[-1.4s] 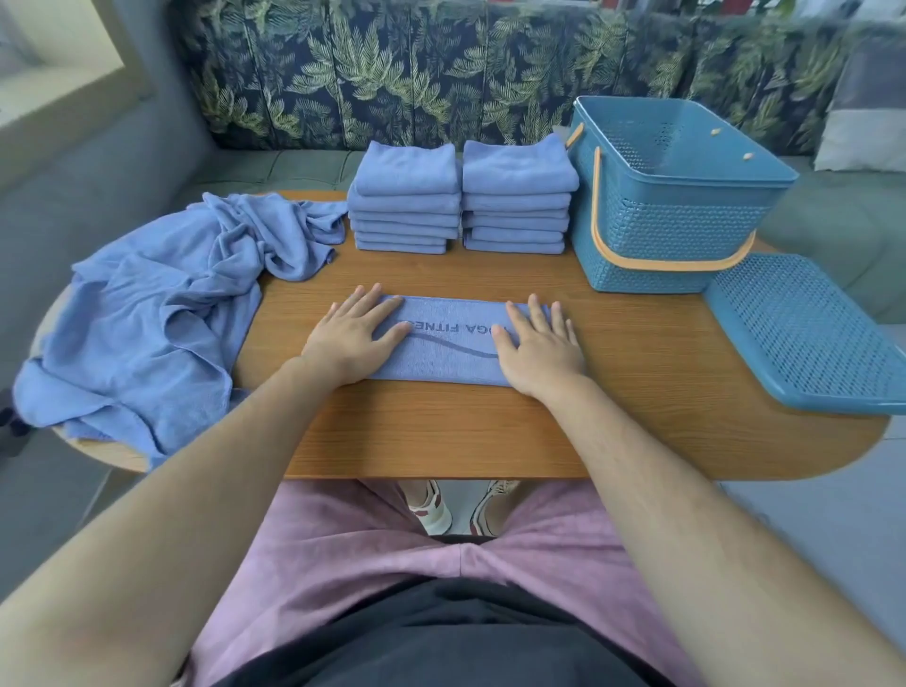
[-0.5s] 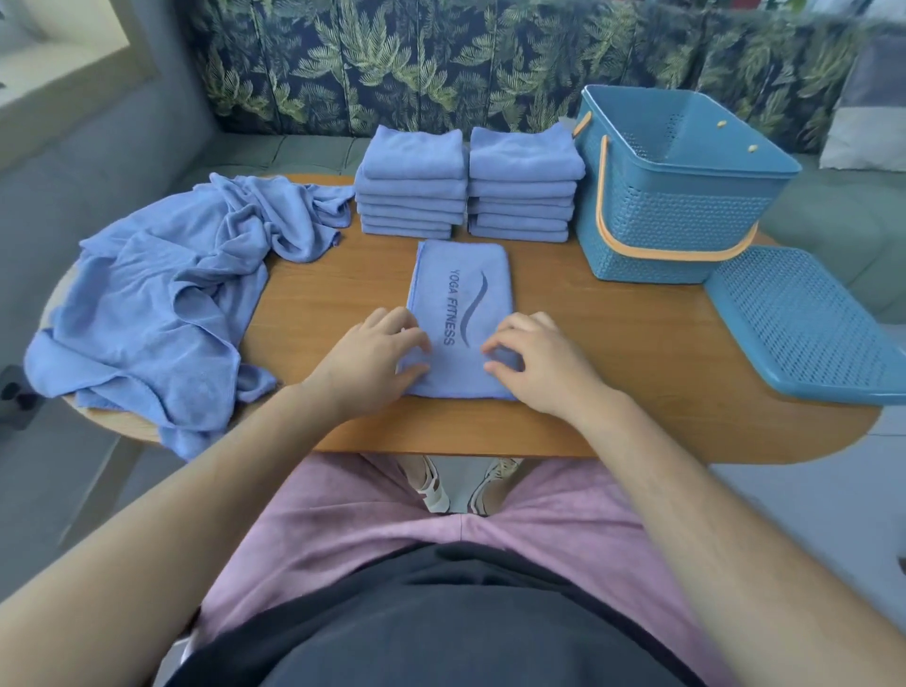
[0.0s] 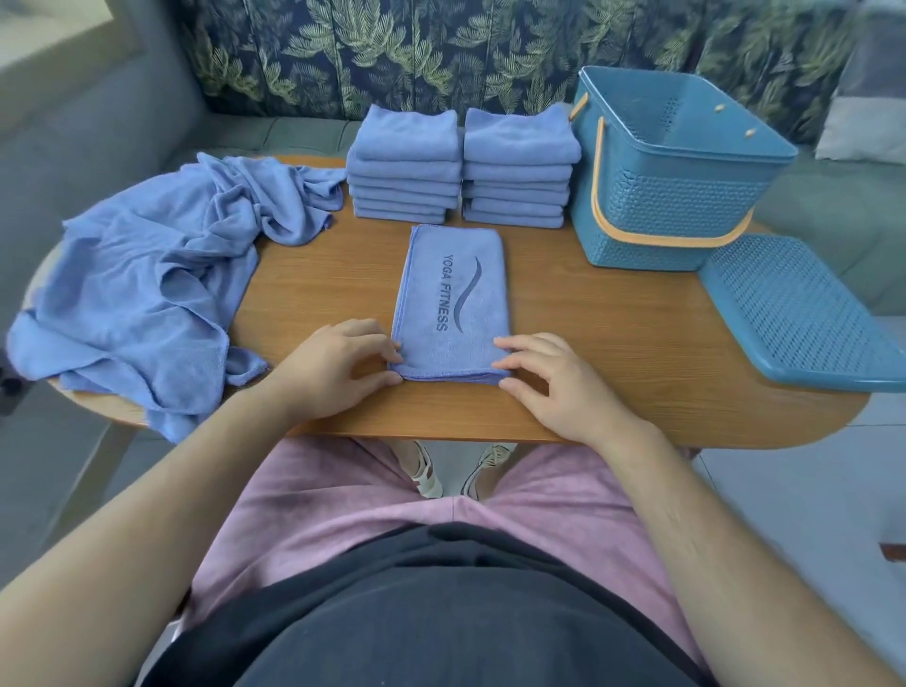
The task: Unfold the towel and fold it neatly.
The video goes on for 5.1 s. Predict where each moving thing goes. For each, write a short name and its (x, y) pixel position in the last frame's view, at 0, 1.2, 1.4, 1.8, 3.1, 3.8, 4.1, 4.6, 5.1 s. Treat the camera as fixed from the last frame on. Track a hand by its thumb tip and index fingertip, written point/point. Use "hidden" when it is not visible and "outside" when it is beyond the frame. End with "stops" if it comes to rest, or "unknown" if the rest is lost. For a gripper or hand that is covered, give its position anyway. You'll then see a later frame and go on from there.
blue Yoga Fitness towel: (453, 302) (457, 280) (457, 284) (456, 286) (407, 142) (411, 121) stops
blue Yoga Fitness towel: (184, 276) (184, 276) (184, 276) (184, 276) (184, 276) (221, 260) (217, 277) (259, 268) (332, 303)
left hand: (400, 377)/(395, 365) (420, 241)/(427, 233) (452, 265)/(455, 249) (448, 276)/(435, 258) (404, 123)/(407, 113) (251, 204)/(244, 196) (262, 233)/(267, 234) (310, 214)/(313, 214) (417, 263)/(412, 280)
right hand: (505, 381)/(498, 368) (509, 257)/(490, 255) (474, 265)/(473, 240) (470, 280)/(478, 263) (417, 127)/(421, 113) (273, 193)/(277, 193) (283, 214)/(276, 202) (365, 223)/(352, 222) (470, 258)/(481, 271)

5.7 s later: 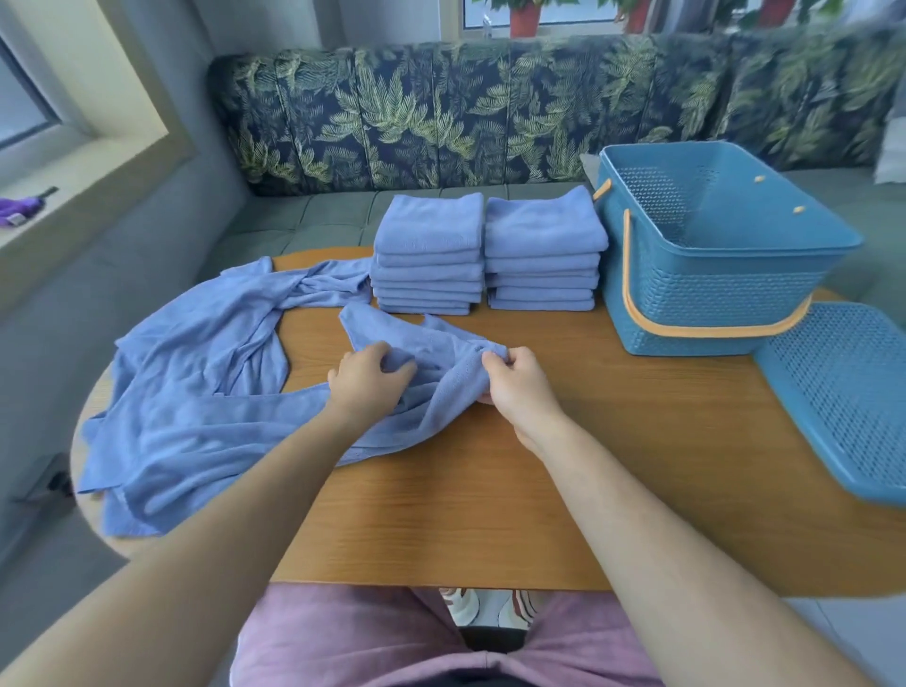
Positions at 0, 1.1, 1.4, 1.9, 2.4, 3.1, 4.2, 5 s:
blue Yoga Fitness towel: (361, 401) (430, 378) (441, 361) (442, 252) (472, 179) (466, 181) (467, 407) (472, 462)
left hand: (406, 363)/(382, 375) (358, 244)/(342, 255) (352, 227)/(340, 242) (288, 27)/(280, 52) (278, 50)/outside (313, 103)/(313, 107) (458, 430)/(452, 392) (467, 470)/(460, 429)
right hand: (486, 353)/(488, 362) (547, 331)/(550, 311) (577, 264)/(579, 254) (629, 58)/(667, 29) (708, 52)/outside (652, 103)/(639, 104) (499, 423)/(504, 383) (490, 472)/(498, 424)

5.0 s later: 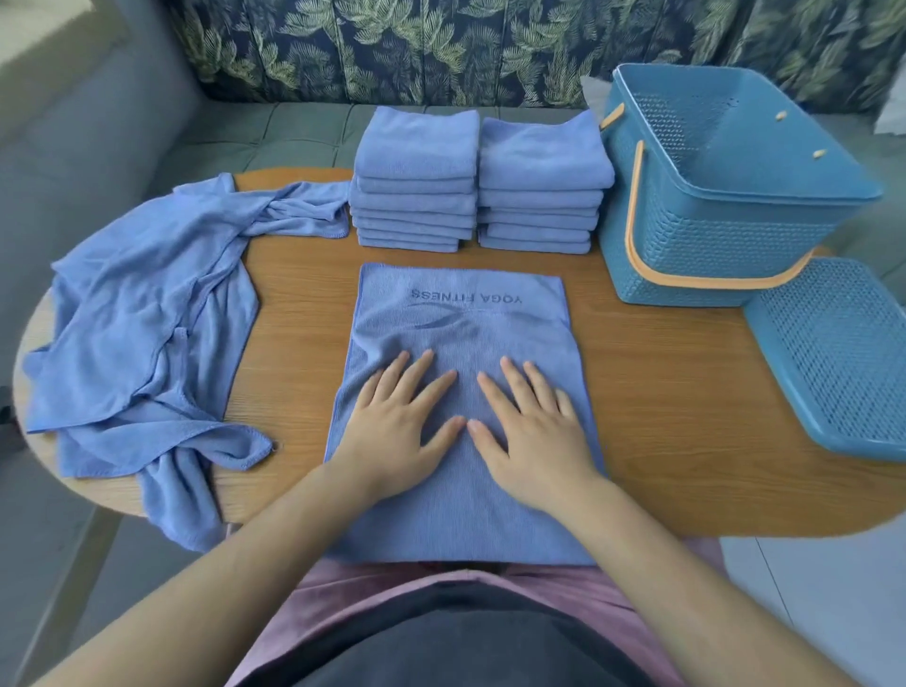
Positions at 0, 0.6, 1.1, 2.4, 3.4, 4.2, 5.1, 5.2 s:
blue Yoga Fitness towel: (462, 411) (465, 416) (466, 414) (455, 395) (457, 386) (450, 315) (476, 179) (493, 160)
left hand: (453, 416)/(446, 375) (386, 325)/(381, 321) (386, 334)/(386, 329) (374, 278)/(374, 275) (352, 277)/(361, 274) (238, 106)/(231, 97) outside (261, 18)/(253, 11)
right hand: (477, 419)/(486, 371) (539, 322)/(544, 317) (542, 316)/(545, 314) (545, 286)/(543, 285) (556, 293)/(550, 289) (691, 167)/(694, 151) outside (747, 21)/(733, 39)

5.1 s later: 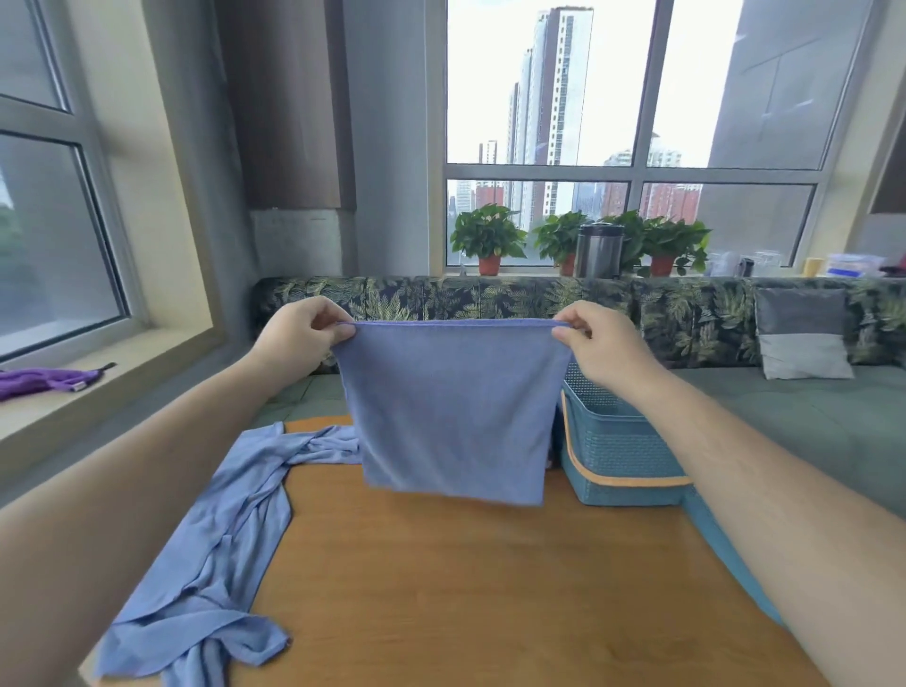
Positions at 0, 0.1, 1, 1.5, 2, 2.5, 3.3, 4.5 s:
blue Yoga Fitness towel: (453, 409) (461, 400) (463, 544) (460, 540) (458, 541) (458, 538) (467, 538) (467, 528)
left hand: (350, 331)/(349, 329) (354, 347)/(352, 345) (383, 491)/(380, 495) (382, 498)/(376, 495) (424, 520)/(417, 497) (424, 512)/(422, 486) (460, 576)/(463, 538) (409, 598)/(422, 593)
right hand: (557, 328)/(554, 330) (565, 341)/(563, 347) (545, 503)/(549, 509) (533, 496)/(544, 481) (494, 517)/(500, 495) (501, 515)/(510, 491) (474, 576)/(469, 544) (518, 610)/(510, 604)

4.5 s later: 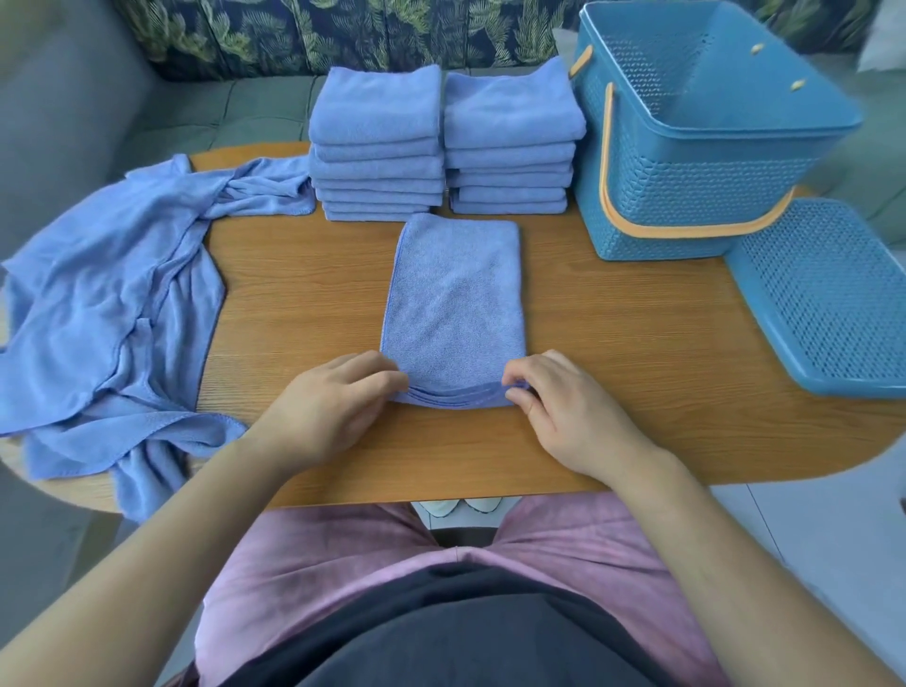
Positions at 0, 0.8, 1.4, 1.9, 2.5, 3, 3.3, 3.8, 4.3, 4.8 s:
blue Yoga Fitness towel: (454, 310) (462, 321) (461, 300) (463, 304) (492, 106) (509, 95) (507, 114) (517, 96) stops
blue Yoga Fitness towel: (134, 276) (134, 276) (134, 276) (134, 276) (134, 276) (134, 276) (134, 276) (134, 276) (134, 276) (151, 294)
left hand: (385, 389)/(400, 382) (400, 332)/(406, 319) (430, 267)/(427, 243) (454, 300)/(430, 268) (453, 107)/(448, 54) (485, 70)/(478, 48) (503, 111)/(483, 124) (424, 103)/(440, 63) (154, 270)/(162, 260) (105, 298)/(116, 310)
right hand: (515, 393)/(507, 389) (550, 328)/(520, 334) (510, 266)/(498, 244) (480, 300)/(498, 272) (537, 110)/(542, 58) (543, 79)/(539, 7) (515, 106)/(522, 81) (478, 110)/(461, 57) (218, 245)/(197, 209) (177, 277)/(174, 266)

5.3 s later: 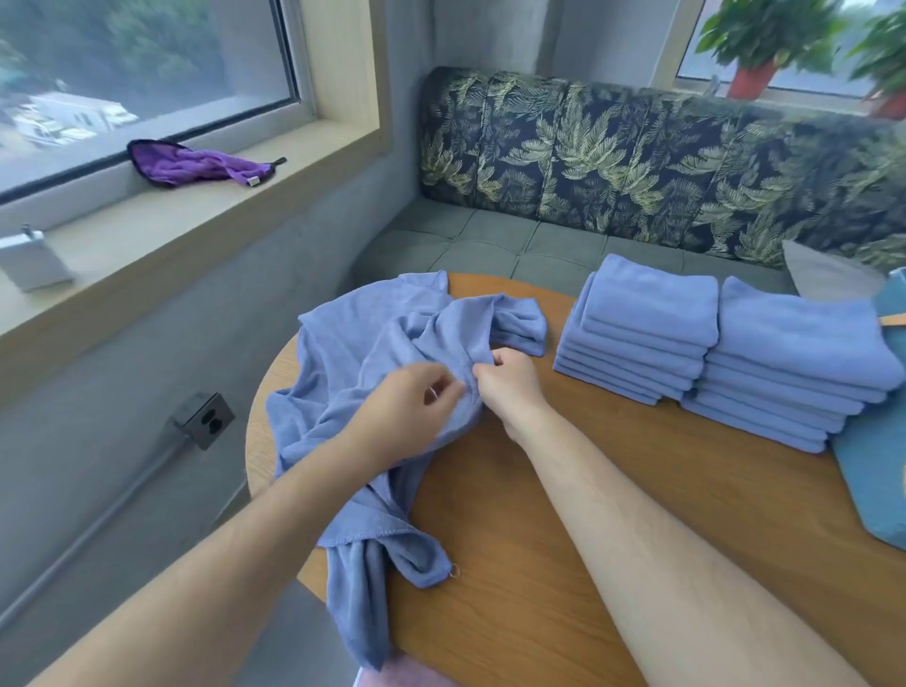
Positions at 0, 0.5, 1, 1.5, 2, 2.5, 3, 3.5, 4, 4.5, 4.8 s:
blue Yoga Fitness towel: (425, 375) (532, 462) (537, 490) (541, 458) (691, 376) (742, 401) (771, 383) (743, 497) (757, 355) (663, 509) (663, 512)
left hand: (457, 386)/(444, 404) (539, 458)/(533, 447) (537, 450)/(494, 442) (539, 344)/(524, 369) (608, 273)/(627, 216) (671, 212)/(715, 136) (710, 198)/(722, 129) (677, 242)/(699, 251) (656, 240)/(664, 240) (549, 543)/(546, 550) (547, 546)/(538, 561)
right hand: (483, 376)/(485, 375) (623, 432)/(640, 454) (635, 496)/(660, 511) (744, 397)/(745, 405) outside outside outside outside outside outside outside

